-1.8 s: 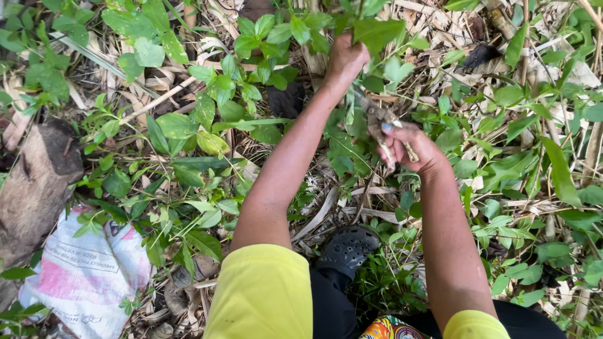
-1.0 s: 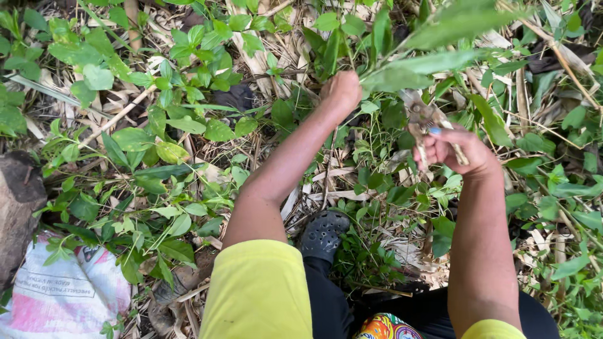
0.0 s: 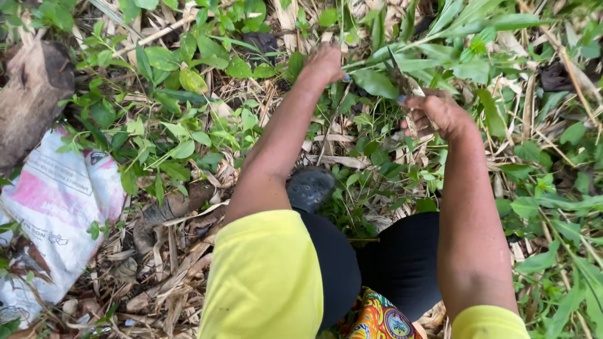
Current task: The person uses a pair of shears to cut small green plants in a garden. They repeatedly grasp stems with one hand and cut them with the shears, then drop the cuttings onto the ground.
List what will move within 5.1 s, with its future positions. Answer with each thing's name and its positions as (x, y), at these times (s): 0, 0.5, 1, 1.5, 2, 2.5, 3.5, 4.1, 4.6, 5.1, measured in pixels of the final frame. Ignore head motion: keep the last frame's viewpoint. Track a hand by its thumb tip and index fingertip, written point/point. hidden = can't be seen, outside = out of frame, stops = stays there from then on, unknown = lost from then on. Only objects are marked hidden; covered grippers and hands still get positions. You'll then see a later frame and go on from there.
pruning shears: (408, 89) (391, 77) (367, 37) (358, 15) outside (350, 1) (338, 14) (346, 26) (369, 10) (368, 17)
leafy stalk tangled with vine: hidden hidden (383, 1) (351, 12) outside outside outside outside (352, 14) (363, 15)
left hand: (337, 80)/(336, 37) (318, 13)/(322, 6) outside (357, 1)/outside outside outside outside (312, 6)/(317, 6) (328, 42)/(332, 32) (332, 55)/(343, 47)
right hand: (403, 104)/(409, 102) (394, 94)/(390, 94) (367, 47)/(361, 51) (359, 15)/(352, 27) outside outside/(348, 1) (339, 6)/(335, 24) (345, 15)/(341, 25) outside/(362, 6) (368, 10)/(385, 25)

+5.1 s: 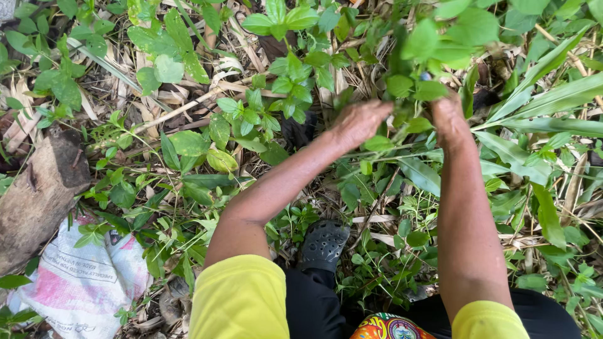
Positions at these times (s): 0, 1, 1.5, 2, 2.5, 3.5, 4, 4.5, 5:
pruning shears: (428, 98) (421, 104) (458, 85) (446, 80) (445, 84) (435, 76) (425, 55) (411, 67) (430, 97)
leafy stalk tangled with vine: (419, 85) (418, 28) hidden hidden hidden hidden hidden hidden hidden
left hand: (375, 118)/(388, 111) (401, 36)/(408, 20) (389, 56)/(390, 50) (391, 56)/(393, 49) (376, 59)/(378, 53) (369, 56)/(376, 56) (373, 56)/(379, 56) (361, 97)/(369, 99) (354, 100)/(363, 98)
right hand: (427, 83)/(439, 91) (411, 118)/(420, 99) (447, 103)/(448, 91) (430, 83)/(437, 75) (432, 86)/(433, 87) (431, 73)/(426, 75) (427, 48)/(418, 61) (406, 81)/(405, 81) (428, 110)/(427, 105)

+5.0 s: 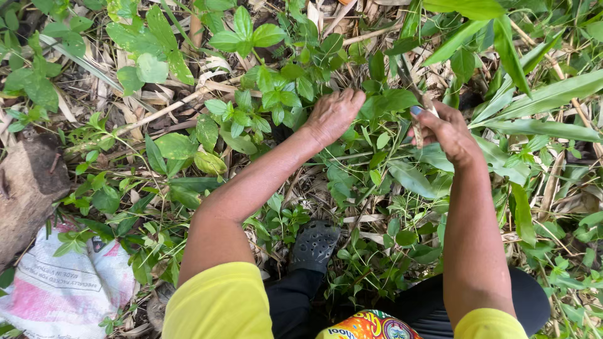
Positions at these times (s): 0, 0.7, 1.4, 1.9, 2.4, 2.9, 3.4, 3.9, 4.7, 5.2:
pruning shears: (418, 99) (387, 105) (345, 100) (346, 101) (337, 104) (314, 103) (319, 112) (360, 120) (431, 129) (468, 115)
bunch of small leafy sprigs: (247, 43) (247, 43) (241, 44) (244, 41) (254, 22) (245, 80) (246, 92) (243, 142) (257, 84) (257, 84)
left hand: (343, 101)/(353, 99) (326, 81)/(348, 44) (302, 85)/(306, 77) (294, 79)/(297, 75) (297, 43)/(307, 9) (293, 65)/(294, 57) (295, 77)/(296, 81) (293, 126)/(302, 111) (428, 72)/(438, 52) (421, 95)/(419, 99)
right hand: (417, 113)/(416, 107) (385, 108)/(379, 109) (348, 99)/(338, 95) (347, 98)/(339, 98) (339, 112)/(331, 108) (315, 101)/(308, 109) (314, 98)/(307, 93) (375, 132)/(364, 134) (433, 141)/(417, 135) (465, 133)/(458, 124)

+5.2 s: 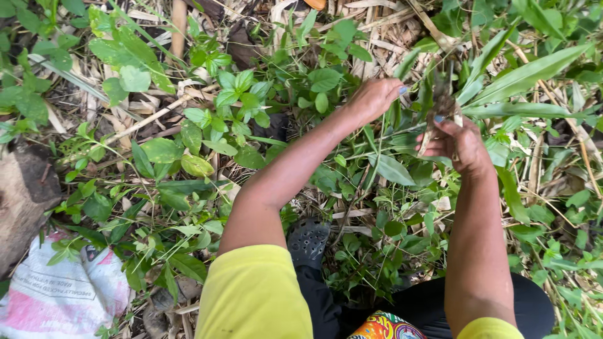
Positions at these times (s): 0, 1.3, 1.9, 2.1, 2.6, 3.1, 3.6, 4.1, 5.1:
pruning shears: (443, 104) (379, 91) (298, 137) (295, 132) (292, 132) (298, 129) (262, 111) (272, 92) (245, 102)
bunch of small leafy sprigs: (237, 92) (237, 92) (271, 67) (277, 73) (292, 82) (216, 40) (227, 29) (230, 28) (210, 35)
left hand: (398, 90)/(398, 93) (302, 107)/(303, 111) (271, 107)/(265, 91) (276, 103)/(276, 92) (274, 98)/(286, 89) (230, 72)/(234, 64) (216, 57)/(209, 17) (208, 50)/(209, 8) (215, 53)/(203, 31)
right hand: (441, 121)/(435, 114) (386, 101)/(376, 93) (312, 135)/(304, 144) (302, 128)/(293, 144) (295, 128)/(291, 133) (312, 137)/(305, 138) (273, 110)/(264, 124) (282, 95)/(275, 107) (241, 84)/(237, 95)

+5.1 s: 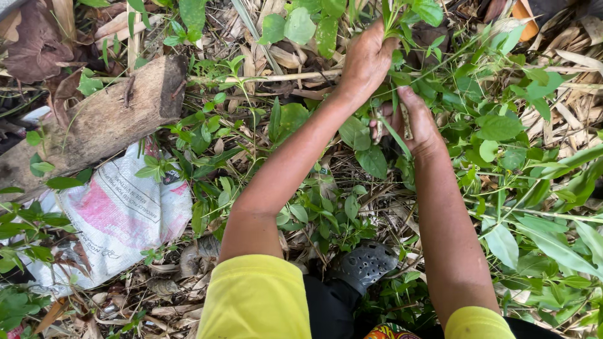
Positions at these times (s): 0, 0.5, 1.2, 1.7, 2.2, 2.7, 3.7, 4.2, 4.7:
pruning shears: (391, 104) (435, 117) (537, 178) outside (550, 144) (490, 65) (471, 7) (472, 26) outside
bunch of small leafy sprigs: (400, 17) (445, 22) (474, 83) (459, 91) (459, 91) hidden hidden hidden hidden
left hand: (398, 40)/(404, 13) (442, 41)/(448, 26) (442, 113)/(446, 107) (505, 87)/(498, 67) (448, 12)/(449, 11) outside outside outside unknown
right hand: (402, 85)/(384, 91) (444, 130)/(430, 128) (552, 200)/(538, 189) outside/(587, 228) (552, 163)/(532, 158) (497, 88)/(477, 93) (481, 19)/(457, 24) (486, 15)/(474, 21) outside

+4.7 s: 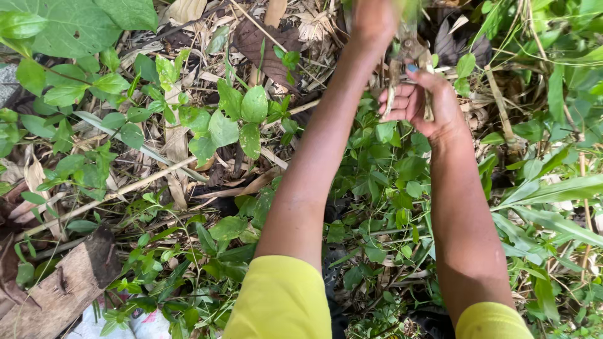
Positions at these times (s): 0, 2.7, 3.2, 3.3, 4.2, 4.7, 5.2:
pruning shears: (407, 57) (495, 116) (476, 102) (475, 103) (487, 118) (514, 147) (509, 136)
stalk with long bright green leaves: hidden hidden (541, 57) (542, 58) (557, 60) (563, 88) (570, 98)
right hand: (412, 67)/(406, 69) (508, 130)/(483, 125) (488, 100)/(468, 103) (489, 99)/(468, 103) (496, 135)/(470, 136) (520, 165)/(497, 154) (522, 146)/(494, 146)

